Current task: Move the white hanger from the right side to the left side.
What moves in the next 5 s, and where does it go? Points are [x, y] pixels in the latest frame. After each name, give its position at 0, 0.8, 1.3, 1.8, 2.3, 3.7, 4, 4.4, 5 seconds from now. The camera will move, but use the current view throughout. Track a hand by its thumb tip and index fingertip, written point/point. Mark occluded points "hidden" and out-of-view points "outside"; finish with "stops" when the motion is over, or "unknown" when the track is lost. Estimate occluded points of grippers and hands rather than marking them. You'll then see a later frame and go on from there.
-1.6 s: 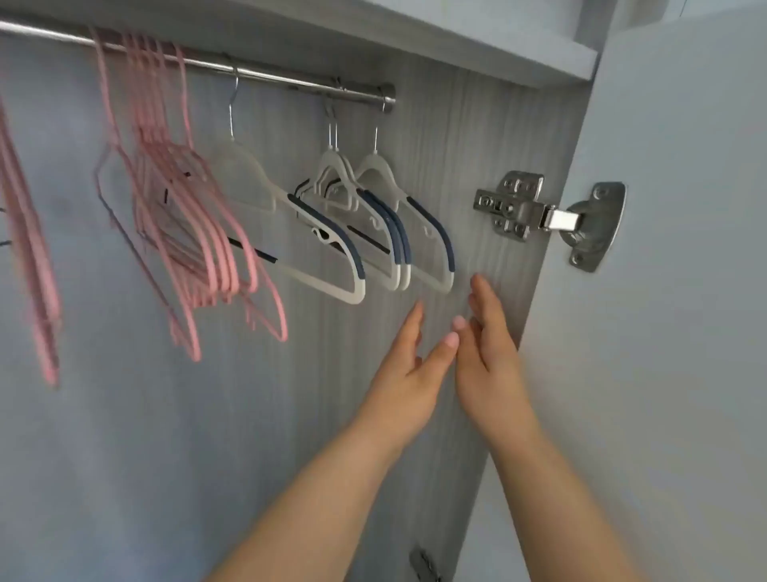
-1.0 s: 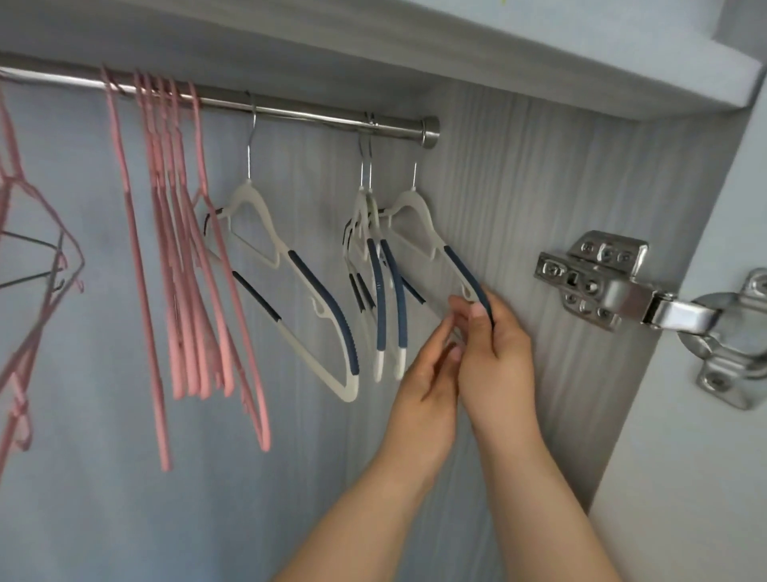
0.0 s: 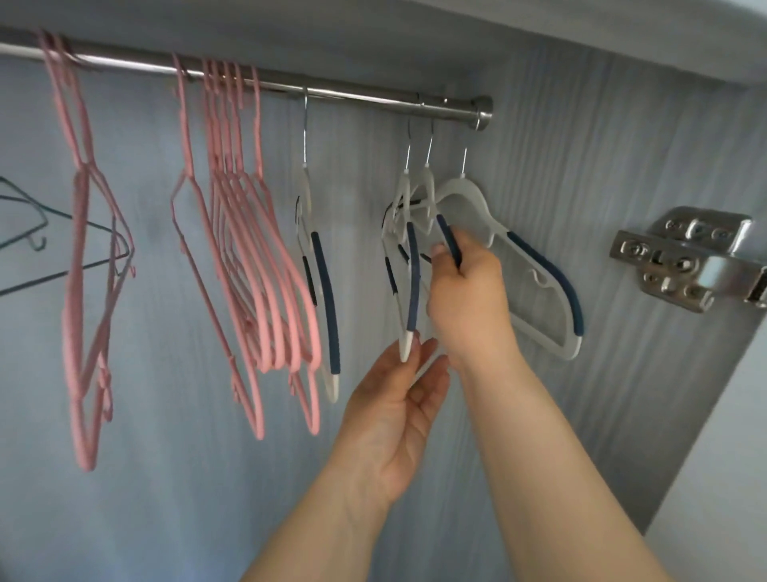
white hanger with navy grips: [434, 246] [428, 359] [311, 465] [343, 492] [412, 513] [454, 301] [448, 244] [438, 254] [463, 260]
left hand: [415, 339]/[428, 332] [383, 403]/[351, 378] [250, 450]/[232, 414] [266, 558]/[281, 552] outside/[407, 518] [504, 411]/[472, 343] [481, 349]/[475, 297] [485, 365]/[492, 332] [463, 393]/[437, 343]
right hand: [442, 244]/[425, 245] [455, 370]/[439, 356] [425, 468]/[408, 458] [330, 494]/[342, 473] [422, 453]/[405, 448] [462, 268]/[456, 240] [458, 234]/[439, 207] [456, 247]/[434, 246] [361, 250]/[386, 240]

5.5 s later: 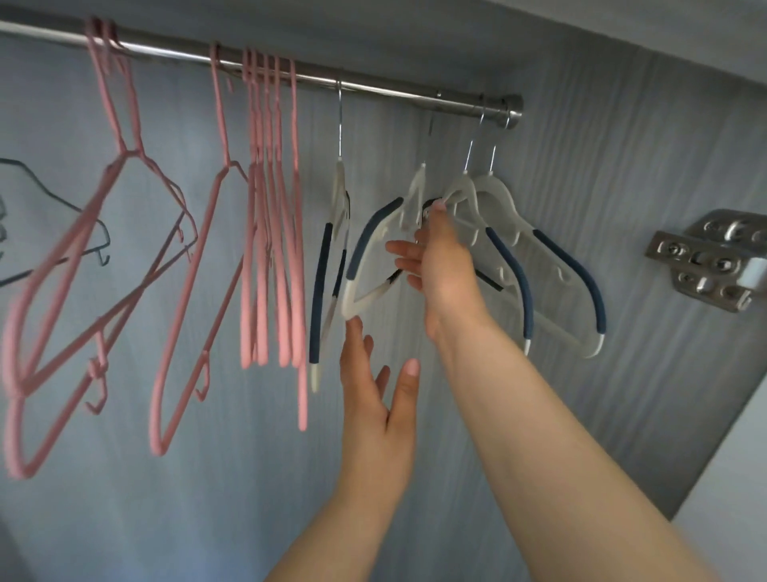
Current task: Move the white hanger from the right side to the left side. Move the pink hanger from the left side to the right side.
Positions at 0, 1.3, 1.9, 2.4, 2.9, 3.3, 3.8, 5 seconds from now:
white hanger with navy grips: [393, 242] [389, 393] [330, 486] [345, 454] [421, 368] [442, 273] [431, 247] [447, 261]
white hanger with navy grips: [332, 264] [332, 264] [332, 264] [332, 264] [332, 264] [332, 264] [332, 264] [390, 256]
left hand: [412, 358]/[352, 305] [373, 471]/[339, 410] [196, 527]/[181, 550] [289, 513]/[284, 554] [479, 533]/[450, 414] [558, 431]/[503, 395] [484, 340]/[473, 275] [404, 357]/[407, 287]
right hand: [433, 204]/[402, 225] [406, 372]/[395, 379] [418, 449]/[407, 454] [334, 403]/[361, 367] [409, 315]/[409, 284] [432, 256]/[420, 218] [427, 225]/[411, 214] [386, 252]/[368, 241]

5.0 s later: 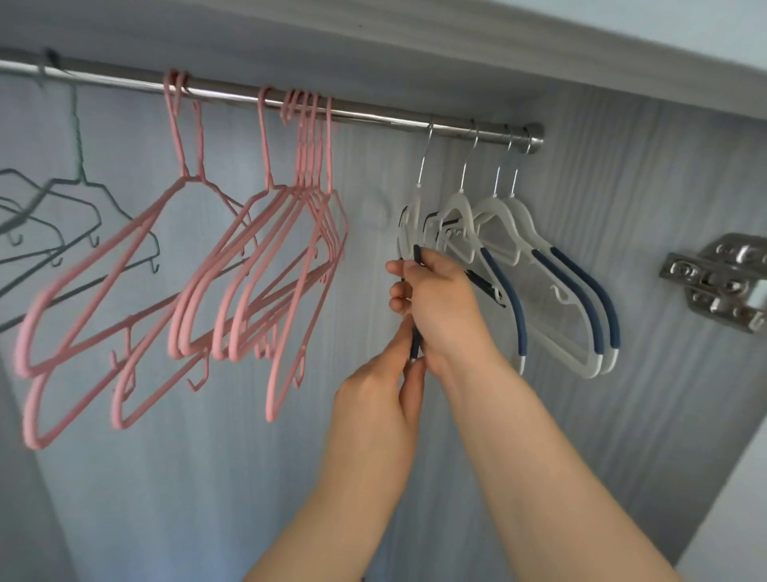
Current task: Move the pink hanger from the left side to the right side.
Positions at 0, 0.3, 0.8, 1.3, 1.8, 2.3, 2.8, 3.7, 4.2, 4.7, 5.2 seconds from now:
thin pink hanger: [309, 294] [309, 294] [307, 266] [377, 287] [362, 293] stops
thin pink hanger: [278, 274] [278, 274] [278, 274] [278, 274] [280, 258] [303, 254] [331, 225] [356, 223] [329, 298] [276, 430] [290, 500]
left hand: [422, 362]/[426, 299] [450, 376]/[435, 320] [293, 412]/[269, 345] [367, 409]/[369, 350] [198, 293]/[208, 241] [226, 228]/[234, 219] [269, 207]/[281, 205] [297, 164]/[306, 146] [275, 275]/[283, 264] [157, 470]/[187, 445] [151, 503]/[172, 486]
right hand: [408, 267]/[393, 257] [412, 261]/[408, 259] [277, 285]/[278, 280] [386, 281]/[362, 272] [255, 314]/[273, 238] [255, 314]/[286, 254] [284, 300]/[307, 258] [270, 374]/[289, 329] [293, 392]/[322, 345] [380, 416]/[401, 381] [391, 472]/[392, 481]

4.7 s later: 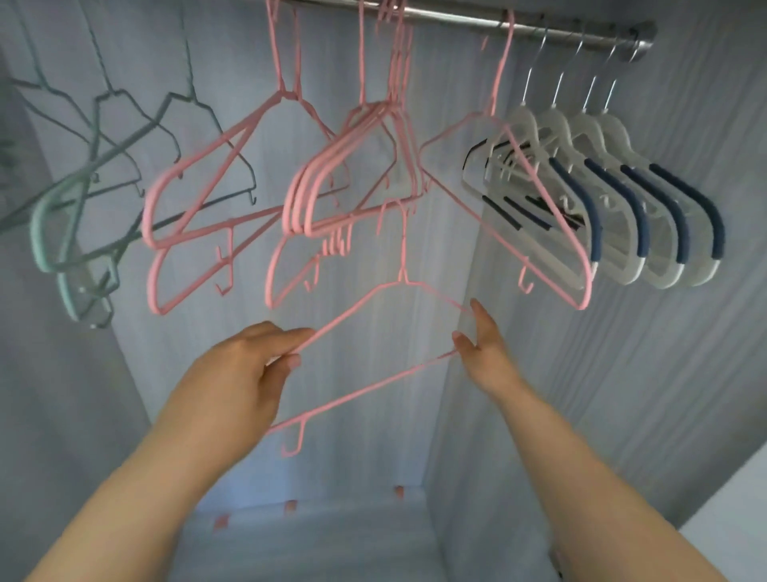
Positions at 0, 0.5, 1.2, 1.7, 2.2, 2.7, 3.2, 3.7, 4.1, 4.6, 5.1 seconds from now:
thin pink hanger: [366, 342] [376, 402] [436, 357] [451, 241] [440, 179] [446, 181] [440, 201] stops
thin pink hanger: [360, 174] [360, 174] [360, 174] [360, 174] [360, 174] [360, 174] [329, 156] [325, 158] [337, 133] [384, 120] [351, 279]
left hand: [301, 355]/[319, 338] [261, 399]/[275, 387] [440, 472]/[444, 422] [476, 399]/[469, 339] [479, 301]/[479, 295] [415, 290]/[402, 254] [416, 290]/[408, 226] [335, 254]/[312, 243] [330, 210]/[342, 177] [379, 275]/[359, 194] [368, 362]/[350, 283]
right hand: [455, 334]/[472, 305] [472, 379]/[474, 386] [448, 349]/[421, 338] [460, 222]/[434, 210] [455, 164]/[430, 152] [460, 182]/[480, 137] [353, 113]/[348, 148] [334, 150]/[324, 152] [364, 123]/[349, 112] [396, 79]/[389, 68] [361, 267]/[348, 267]

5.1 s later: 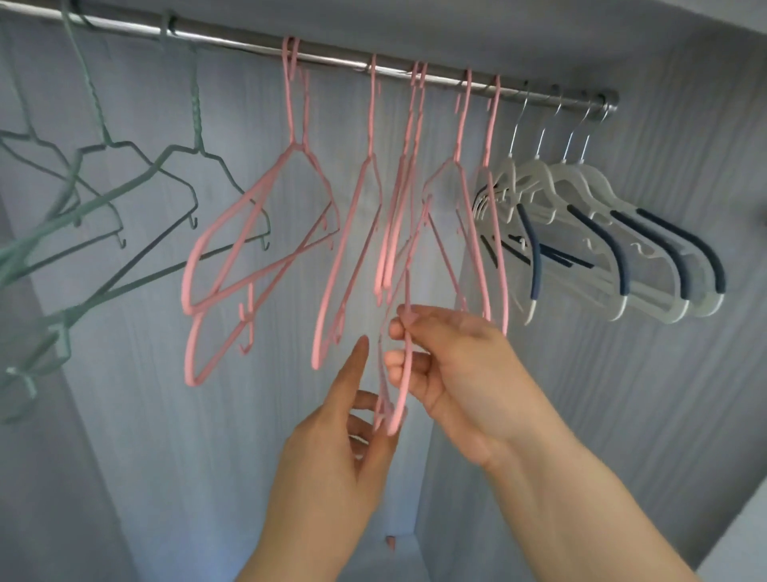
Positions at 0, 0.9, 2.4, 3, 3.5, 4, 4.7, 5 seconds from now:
thin pink hanger: [489, 246] [489, 246] [550, 234] [565, 234] [574, 235] [607, 244] stops
thin pink hanger: [461, 240] [461, 240] [461, 240] [518, 238] [570, 236] [593, 245] stops
thin pink hanger: [401, 336] [421, 482] hidden hidden [572, 194] [569, 187] [501, 238] [542, 247]
left hand: [410, 418]/[388, 337] [305, 520]/[273, 458] unknown
right hand: [398, 319]/[388, 321] [515, 463]/[507, 461] [553, 218]/[539, 173] unknown

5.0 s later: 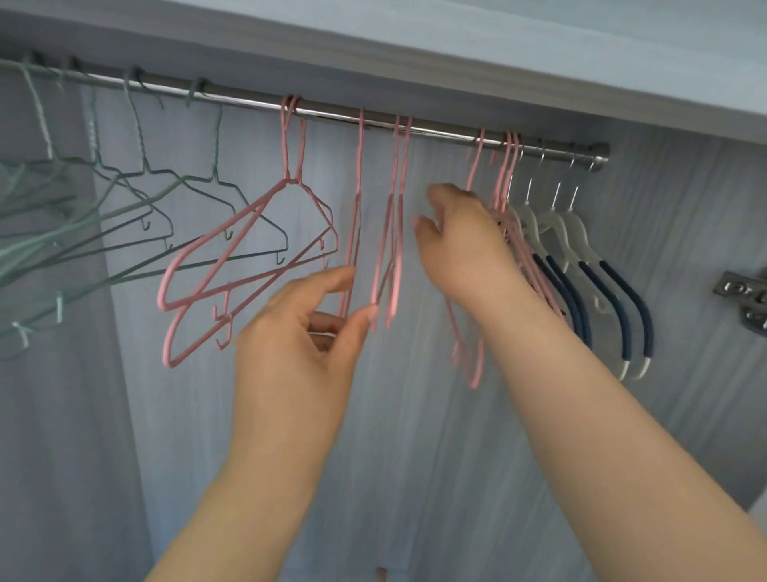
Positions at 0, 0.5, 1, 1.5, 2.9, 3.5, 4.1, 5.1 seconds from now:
thin pink hanger: [398, 258] [396, 235] [398, 337] [380, 456] [379, 486] [408, 374] [441, 299] [457, 273]
thin pink hanger: [383, 258] [383, 258] [383, 258] [383, 258] [383, 258] [383, 258] [383, 258] [394, 230]
left hand: [376, 303]/[365, 267] [358, 344]/[357, 320] [363, 392]/[370, 379] [310, 461]/[304, 403] [329, 533]/[338, 533] [367, 486]/[388, 503] [454, 421]/[433, 405] [392, 248]/[390, 210]
right hand: [422, 211]/[423, 203] [405, 223]/[394, 214] [405, 326]/[394, 322] [433, 450]/[453, 473] [355, 445]/[353, 436] [406, 326]/[396, 324] [448, 283]/[427, 251] [463, 334]/[467, 260]

